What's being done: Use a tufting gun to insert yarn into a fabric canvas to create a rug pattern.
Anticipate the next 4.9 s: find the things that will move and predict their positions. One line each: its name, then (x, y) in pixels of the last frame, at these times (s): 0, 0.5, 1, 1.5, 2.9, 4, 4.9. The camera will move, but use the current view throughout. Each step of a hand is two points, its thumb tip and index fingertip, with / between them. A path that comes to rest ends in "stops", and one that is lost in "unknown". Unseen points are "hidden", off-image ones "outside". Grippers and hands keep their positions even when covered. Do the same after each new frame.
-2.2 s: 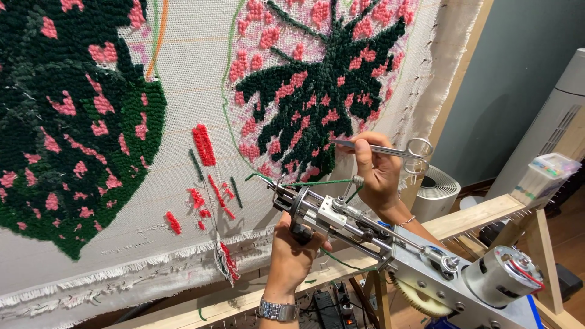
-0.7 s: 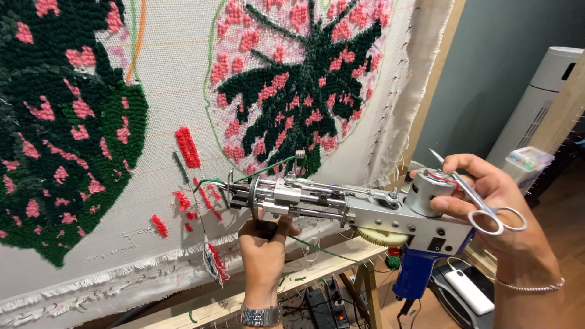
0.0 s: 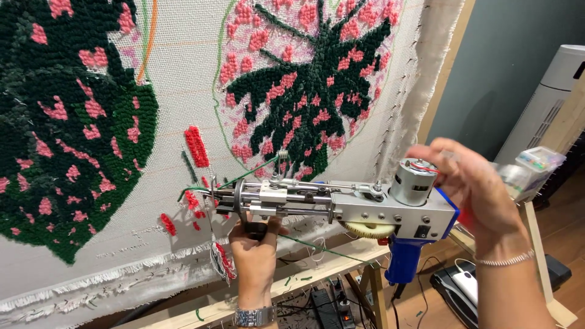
small steel scissors: (475, 168) (381, 141) (375, 144) (380, 140) (360, 144) (373, 146) (362, 144)
left hand: (275, 220)/(262, 211) (279, 218)/(268, 213) (281, 219)/(277, 217) (277, 218)/(269, 214) stops
right hand: (461, 155)/(432, 146) (351, 141)/(344, 137) (342, 141)/(335, 136) (349, 134)/(342, 132) (328, 138)/(325, 134) (342, 136)/(335, 130) (331, 136)/(325, 129)

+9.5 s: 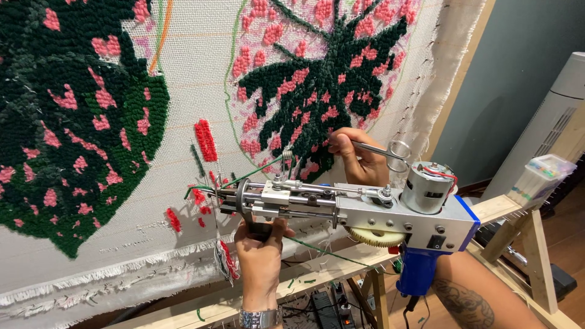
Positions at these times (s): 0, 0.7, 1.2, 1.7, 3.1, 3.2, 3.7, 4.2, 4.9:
small steel scissors: (374, 149) (382, 155) (367, 150) (360, 160) (386, 153) (385, 152) (385, 144) (384, 135) (385, 132)
right hand: (342, 139)/(335, 134) (351, 142)/(342, 138) (335, 140)/(331, 134) (326, 142)/(327, 134) (359, 141)/(345, 140) (357, 140)/(344, 138) (356, 132)/(343, 134) (359, 127)/(344, 133) (363, 125)/(347, 134)

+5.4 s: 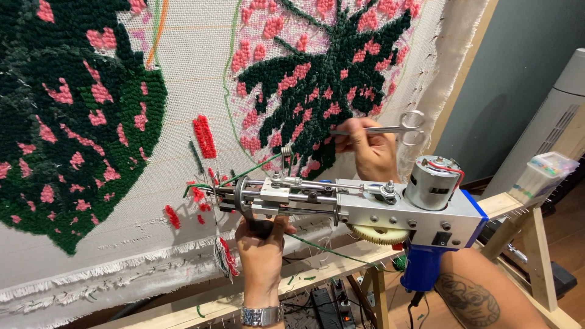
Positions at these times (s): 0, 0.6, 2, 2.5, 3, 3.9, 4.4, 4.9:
silver and blue tufting gun: (359, 207) (367, 222) (369, 223) (369, 223) (369, 224) (390, 215) (425, 208) (466, 210)
small steel scissors: (384, 130) (360, 137) (389, 138) (361, 148) (376, 192) (394, 244) stops
green yarn strand: (252, 168) (263, 169) (265, 169) (266, 170) (266, 169) (286, 166) (314, 163) (353, 171)
left hand: (283, 219)/(280, 216) (286, 223)/(276, 217) (290, 222)/(285, 214) (290, 223)/(284, 213) (290, 223)/(281, 215) (308, 219)/(289, 206) (338, 216)/(329, 207) (357, 217)/(361, 218)
right hand: (353, 123)/(341, 130) (330, 145)/(333, 138) (354, 139)/(349, 144) (335, 146)/(337, 146) (368, 210)/(360, 208) (410, 219)/(392, 210) (528, 291)/(461, 254) (531, 259)/(499, 259)

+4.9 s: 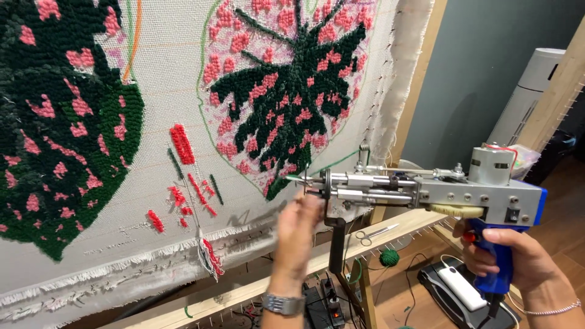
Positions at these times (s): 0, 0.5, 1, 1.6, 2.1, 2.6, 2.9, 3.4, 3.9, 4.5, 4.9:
silver and blue tufting gun: (431, 195) (434, 207) (434, 211) (434, 219) (442, 202) (433, 204) (431, 202) (435, 203) (435, 202) (430, 197) (430, 195)
green yarn strand: (329, 165) (327, 183) (325, 193) (323, 204) (333, 171) (326, 168) (327, 167) (326, 169) (325, 166) (324, 160) (325, 159)
left hand: (325, 203)/(332, 206) (259, 195)/(280, 191) (269, 200)/(283, 200) (259, 200)/(262, 187) (315, 218)/(317, 223) (366, 232)/(372, 228) (366, 227)/(358, 225) (374, 232)/(366, 214) (364, 238)/(373, 241) (364, 230)/(379, 229) (367, 235)/(377, 239)
right hand: (486, 234)/(462, 237) (497, 243)/(468, 232) (500, 245)/(473, 246) (506, 251)/(476, 242) (512, 242)/(478, 240) (497, 245)/(462, 243) (493, 245)/(458, 247) (496, 246)/(455, 241) (498, 246)/(458, 237) (495, 243)/(459, 239) (498, 240)/(457, 235)

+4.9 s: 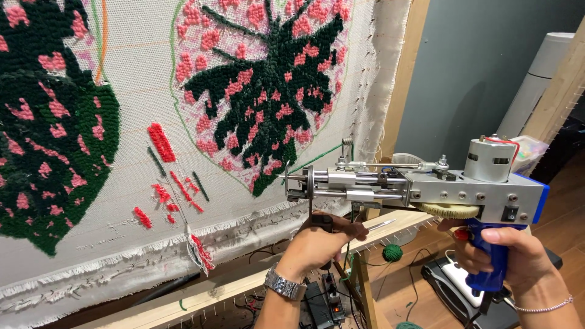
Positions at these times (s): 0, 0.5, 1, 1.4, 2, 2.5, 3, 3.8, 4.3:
silver and blue tufting gun: (421, 189) (434, 176) (422, 173) (416, 171) (400, 173) (401, 173) (441, 173) (444, 175) (448, 177)
green yarn strand: (316, 156) (330, 126) (324, 122) (322, 121) (316, 117) (314, 114) (332, 120) (329, 129) (329, 138)
left hand: (357, 231)/(367, 234) (355, 204)/(353, 200) (344, 196)/(338, 188) (340, 194)/(335, 187) (322, 177)/(324, 180) (318, 177)/(323, 170) (361, 195)/(358, 177) (369, 197)/(357, 177) (266, 171)/(277, 149)
right hand: (491, 235)/(451, 230) (488, 231)/(470, 221) (467, 225)/(456, 215) (460, 227)/(451, 215) (425, 234)/(423, 227) (428, 231)/(425, 224) (502, 236)/(499, 245) (521, 233)/(478, 224) (520, 231)/(482, 221)

